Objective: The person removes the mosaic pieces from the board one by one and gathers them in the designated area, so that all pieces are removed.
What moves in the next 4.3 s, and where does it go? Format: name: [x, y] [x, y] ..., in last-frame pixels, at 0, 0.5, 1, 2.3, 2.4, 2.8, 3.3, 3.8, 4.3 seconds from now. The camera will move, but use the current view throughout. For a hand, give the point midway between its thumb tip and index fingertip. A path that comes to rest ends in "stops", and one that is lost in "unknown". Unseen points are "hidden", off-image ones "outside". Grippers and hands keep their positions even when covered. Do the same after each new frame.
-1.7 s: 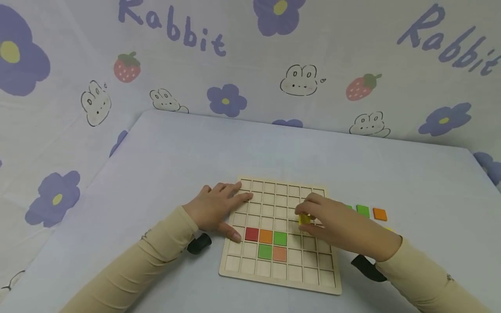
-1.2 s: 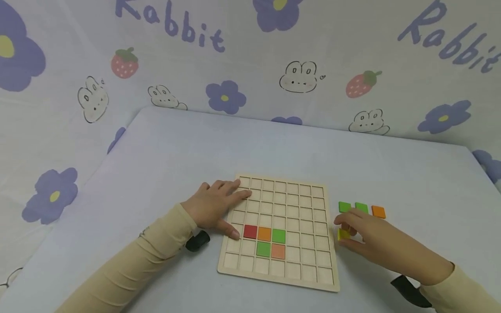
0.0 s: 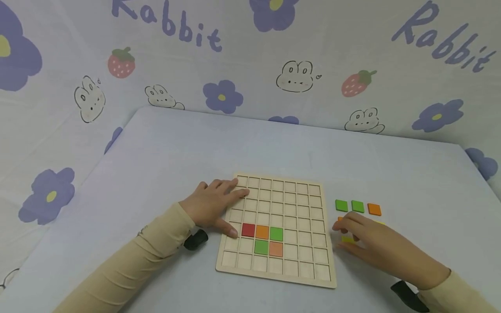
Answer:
red square tile: [248, 230] [248, 230] [248, 230] [247, 230] [247, 229] [278, 219] [341, 231] [375, 246] [368, 249]
right hand: [332, 233] [285, 224] [252, 224] [246, 227] [246, 226] [273, 218] [331, 231] [361, 244] [354, 245]

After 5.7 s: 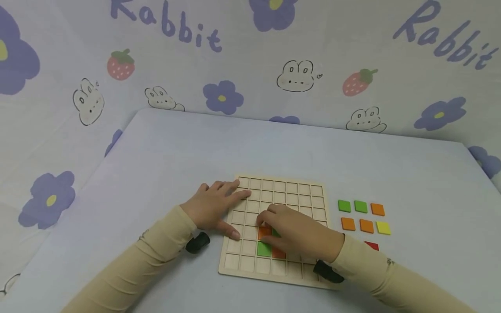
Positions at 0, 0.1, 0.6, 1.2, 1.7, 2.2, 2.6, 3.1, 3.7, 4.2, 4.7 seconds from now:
orange square tile: [265, 232] [265, 232] [265, 233] [282, 224] [339, 224] [382, 240] [393, 247] [392, 249] stops
right hand: [263, 227] [263, 227] [261, 230] [277, 223] [328, 222] [365, 237] [376, 245] [370, 236] [301, 233] [280, 231] [277, 230]

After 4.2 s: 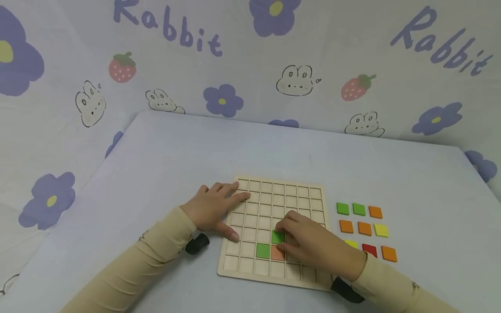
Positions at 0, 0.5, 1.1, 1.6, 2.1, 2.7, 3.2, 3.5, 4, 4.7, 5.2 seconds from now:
green square tile: [278, 237] [278, 238] [278, 237] [278, 236] [279, 236] [291, 231] [345, 249] [353, 266] stops
right hand: [278, 233] [276, 232] [274, 232] [273, 231] [274, 233] [286, 227] [333, 245] [340, 260] [339, 263] [321, 251] [289, 247]

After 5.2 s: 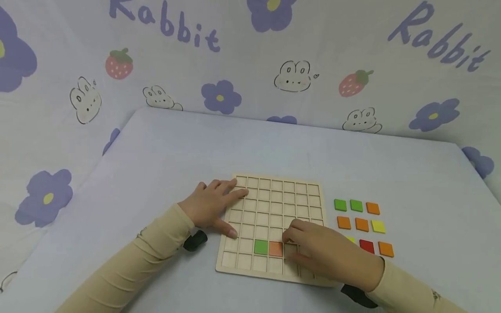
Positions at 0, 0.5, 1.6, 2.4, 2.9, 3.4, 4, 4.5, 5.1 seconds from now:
salmon pink square tile: [276, 249] [275, 248] [277, 247] [329, 241] [370, 258] [372, 265] [370, 265] hidden hidden
right hand: [287, 243] [274, 243] [273, 240] [321, 239] [353, 254] [357, 262] [355, 260] [330, 242] [267, 234]

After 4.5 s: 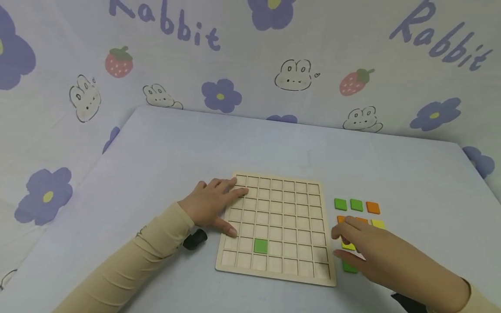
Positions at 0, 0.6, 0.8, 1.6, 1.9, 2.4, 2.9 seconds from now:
green square tile: [261, 246] [261, 246] [261, 246] [261, 245] [261, 245] [313, 237] hidden
right hand: [330, 242] [267, 233] [261, 237] [258, 239] [259, 240] [304, 235] unknown

